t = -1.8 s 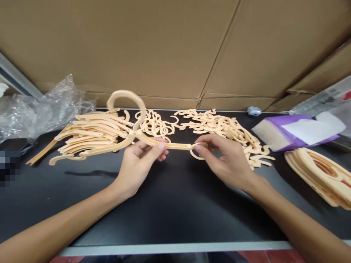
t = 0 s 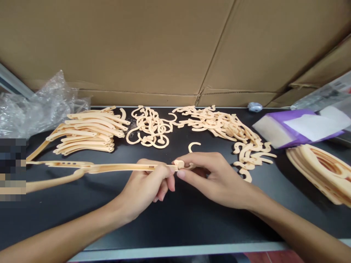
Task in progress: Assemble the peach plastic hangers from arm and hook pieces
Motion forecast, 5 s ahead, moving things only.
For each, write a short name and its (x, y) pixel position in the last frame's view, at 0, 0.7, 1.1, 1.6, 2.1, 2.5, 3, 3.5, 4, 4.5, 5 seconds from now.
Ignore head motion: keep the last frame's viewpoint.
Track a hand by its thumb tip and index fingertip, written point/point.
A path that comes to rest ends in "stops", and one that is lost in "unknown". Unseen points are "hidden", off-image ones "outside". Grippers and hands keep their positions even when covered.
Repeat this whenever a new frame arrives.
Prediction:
peach folding plastic hanger: (88, 168) (109, 151) (123, 167) (127, 168) (126, 167) (124, 171) (123, 170) (124, 170) (125, 170) (123, 171) (138, 135)
notched peach hanger end piece: (185, 165) (187, 160) (186, 158) (187, 158) (182, 165) (183, 166) (182, 168) hidden hidden hidden (206, 144)
left hand: (170, 171)/(171, 194) (189, 180)/(180, 212) (167, 173)/(171, 167) (164, 172)/(165, 173) (161, 171)/(168, 171) (163, 171)/(168, 172) (162, 170)/(168, 172) (162, 171)/(167, 173) (163, 171)/(166, 173) (164, 170)/(169, 170) (170, 160)/(173, 161)
right hand: (178, 172)/(174, 176) (181, 168)/(186, 177) (181, 164)/(192, 175) (186, 160)/(185, 164) (185, 165)/(181, 167) (186, 165)/(184, 171) (188, 165)/(190, 173) (188, 166)/(189, 175) (188, 165)/(190, 175) (190, 162)/(191, 171) (196, 146)/(194, 150)

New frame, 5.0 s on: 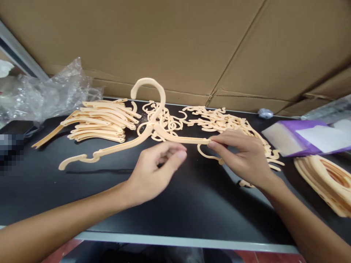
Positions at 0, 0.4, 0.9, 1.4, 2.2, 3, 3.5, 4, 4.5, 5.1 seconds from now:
peach folding plastic hanger: (152, 126) (161, 115) (153, 117) (147, 113) (166, 129) (187, 115) (185, 116) (168, 143) (184, 150) (182, 147)
notched peach hanger end piece: (220, 142) (225, 140) (223, 141) (235, 132) (203, 151) hidden hidden hidden hidden hidden
left hand: (186, 153)/(187, 155) (171, 129)/(167, 128) (168, 129)/(161, 128) (164, 123)/(159, 123) (180, 143)/(177, 142) (157, 110)/(160, 116) (137, 100)/(143, 108) (164, 117)/(161, 125) (187, 149)/(183, 137) (178, 146)/(174, 153)
right hand: (210, 143)/(206, 147) (215, 140)/(213, 146) (211, 140)/(207, 140) (209, 144)/(208, 148) (195, 153)/(190, 157) (213, 139)/(214, 148) (211, 141)/(210, 150) (198, 158)/(204, 167) (194, 168)/(205, 176) (192, 160)/(193, 153)

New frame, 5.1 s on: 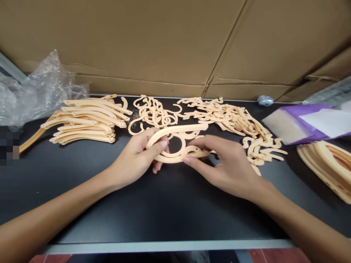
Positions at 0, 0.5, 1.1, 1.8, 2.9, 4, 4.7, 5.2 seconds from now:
peach folding plastic hanger: (175, 144) (173, 153) (214, 184) (309, 181) (287, 180) (294, 180) stops
peach plastic hanger hook: (206, 148) (206, 148) (206, 148) (206, 148) (206, 148) (196, 147) stops
curved peach hanger arm: hidden hidden (85, 136) (85, 136) (85, 136) (85, 140) (85, 148) (89, 158)
left hand: (171, 143)/(167, 151) (170, 149)/(168, 149) (173, 138)/(170, 138) (176, 148)/(173, 148) (177, 165)/(177, 171) (105, 145)/(108, 138) (109, 154)/(110, 147) (113, 176)/(117, 169)
right hand: (188, 157)/(188, 149) (185, 169)/(184, 159) (235, 209)/(241, 185) (314, 199)/(321, 193) (291, 175)/(300, 172) (207, 154)/(197, 163) (196, 155)/(194, 156) (198, 154)/(193, 155)

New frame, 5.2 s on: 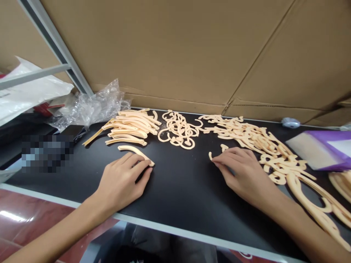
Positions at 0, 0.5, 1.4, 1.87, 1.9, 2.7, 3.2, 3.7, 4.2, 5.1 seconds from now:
peach plastic hanger hook: (215, 156) (215, 155) (212, 153) (211, 153) (212, 152) (217, 159) (211, 159) (211, 161) (217, 152) (207, 157)
curved peach hanger arm: (136, 151) (165, 169) (173, 158) (169, 154) (169, 154) (168, 157) (169, 161) (168, 154) (172, 156) (173, 156)
left hand: (149, 167)/(150, 164) (165, 195)/(164, 201) (187, 169)/(189, 172) (185, 163)/(186, 166) (185, 163)/(186, 166) (186, 164)/(188, 165) (182, 168)/(189, 170) (183, 164)/(187, 165) (186, 166)/(191, 167) (185, 167)/(191, 171)
right hand: (218, 163)/(213, 163) (219, 162)/(212, 164) (220, 158)/(212, 156) (219, 156)/(213, 155) (220, 155)/(214, 154) (223, 157)/(217, 153) (218, 160)/(216, 159) (214, 162)/(205, 160) (211, 156)/(212, 162) (201, 165)/(205, 165)

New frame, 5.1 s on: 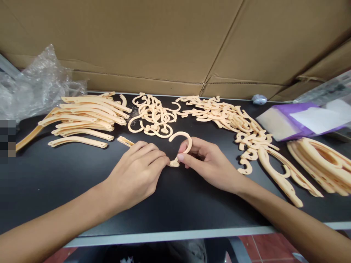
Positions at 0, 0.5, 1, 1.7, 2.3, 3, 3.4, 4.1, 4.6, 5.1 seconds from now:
peach plastic hanger hook: (184, 145) (183, 146) (182, 146) (178, 142) (180, 144) (179, 141) (178, 140) (177, 139) (175, 143) (172, 143)
right hand: (178, 157)/(182, 155) (175, 162)/(181, 157) (176, 162)/(181, 156) (174, 158)/(178, 152) (173, 160)/(177, 156) (173, 159)/(177, 155) (172, 157)/(175, 154) (169, 159)/(176, 154) (171, 157)/(173, 158) (170, 158)/(171, 163)

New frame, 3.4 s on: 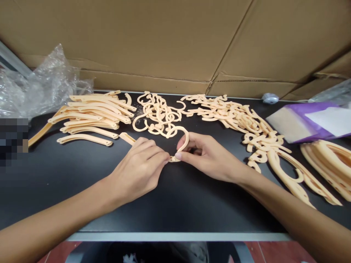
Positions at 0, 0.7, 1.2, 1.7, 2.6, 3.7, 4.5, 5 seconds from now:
peach plastic hanger hook: (183, 140) (182, 139) (180, 142) (176, 142) (185, 133) (172, 105) (159, 114) (163, 117)
curved peach hanger arm: (145, 148) (146, 148) (145, 149) (144, 148) (138, 146) (121, 137) (127, 137) (132, 145)
curved peach hanger arm: (85, 137) (85, 137) (85, 137) (85, 137) (85, 137) (96, 141) (183, 135) (188, 133)
left hand: (166, 159)/(168, 162) (167, 160)/(168, 164) (165, 160)/(168, 163) (164, 159)/(168, 160) (158, 151)/(169, 144) (138, 140)/(152, 133) (149, 138)/(153, 132) (153, 140)/(158, 135)
right hand: (176, 156)/(179, 154) (173, 159)/(180, 153) (175, 157)/(176, 157) (173, 157)/(174, 163) (213, 116)/(210, 118) (130, 153)/(124, 144) (190, 135)/(186, 136) (195, 136)/(192, 135)

